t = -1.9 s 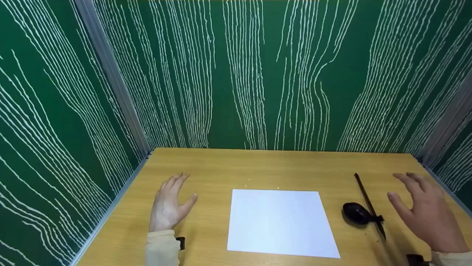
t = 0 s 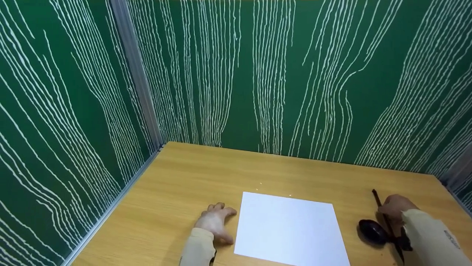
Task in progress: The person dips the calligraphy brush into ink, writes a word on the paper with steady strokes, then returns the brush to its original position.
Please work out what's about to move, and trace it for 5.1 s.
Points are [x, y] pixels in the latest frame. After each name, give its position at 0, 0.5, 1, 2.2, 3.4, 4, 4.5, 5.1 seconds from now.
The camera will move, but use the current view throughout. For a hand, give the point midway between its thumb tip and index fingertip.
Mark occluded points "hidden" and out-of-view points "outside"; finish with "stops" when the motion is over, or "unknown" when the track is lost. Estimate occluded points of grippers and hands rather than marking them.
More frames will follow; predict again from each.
dark calligraphy brush: [388, 223] [392, 214] [408, 196] [411, 204] [341, 179] [284, 178] [273, 184] [269, 185]
right hand: [390, 211] [396, 198] [422, 184] [427, 195] [357, 174] [296, 173] [283, 181] [279, 183]

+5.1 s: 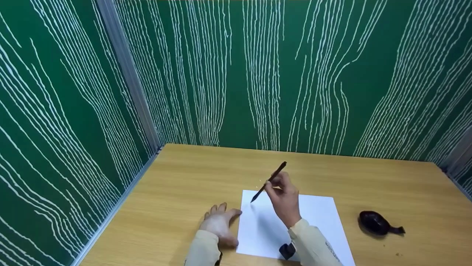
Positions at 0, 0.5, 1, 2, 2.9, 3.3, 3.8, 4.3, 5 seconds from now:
dark calligraphy brush: [268, 182] [266, 184] [266, 184] [271, 182] [269, 184] [270, 186] [272, 189] stops

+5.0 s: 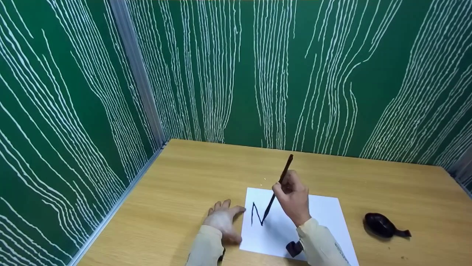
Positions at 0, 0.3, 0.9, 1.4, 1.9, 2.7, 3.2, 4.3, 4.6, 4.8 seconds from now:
dark calligraphy brush: [278, 188] [278, 186] [281, 182] [287, 180] [287, 181] [288, 184] [287, 188] [292, 184] [295, 181] [297, 179]
right hand: [288, 181] [289, 180] [292, 177] [298, 175] [297, 176] [297, 177] [295, 179] [303, 175] [306, 174] [307, 174]

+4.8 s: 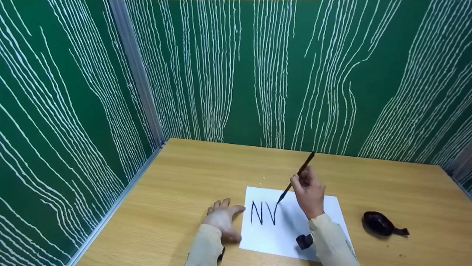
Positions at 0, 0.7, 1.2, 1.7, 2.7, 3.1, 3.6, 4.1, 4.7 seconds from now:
dark calligraphy brush: [296, 177] [305, 176] [301, 178] [299, 179] [299, 187] [300, 186] [315, 173] [316, 176] [315, 177]
right hand: [307, 172] [315, 171] [311, 172] [308, 173] [308, 176] [310, 176] [326, 167] stops

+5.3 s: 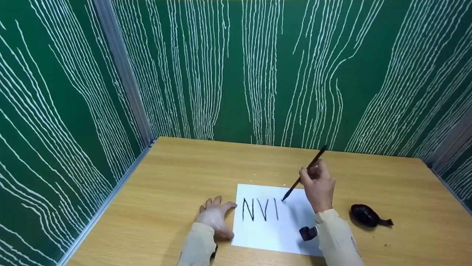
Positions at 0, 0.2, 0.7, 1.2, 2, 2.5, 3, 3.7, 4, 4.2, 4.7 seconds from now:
dark calligraphy brush: [305, 173] [305, 174] [303, 178] [301, 182] [306, 172] [305, 173] [308, 173] [307, 177] [304, 179] [302, 181] [298, 183]
right hand: [316, 166] [315, 166] [314, 168] [312, 171] [316, 166] [315, 167] [317, 167] [315, 169] [313, 171] [311, 171] [306, 172]

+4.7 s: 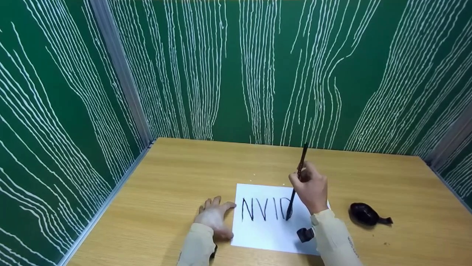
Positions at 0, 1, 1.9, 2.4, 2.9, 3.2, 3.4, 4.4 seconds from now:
dark calligraphy brush: [297, 182] [318, 167] [321, 177] stops
right hand: [305, 171] [327, 160] [328, 172] [328, 173] [326, 172] stops

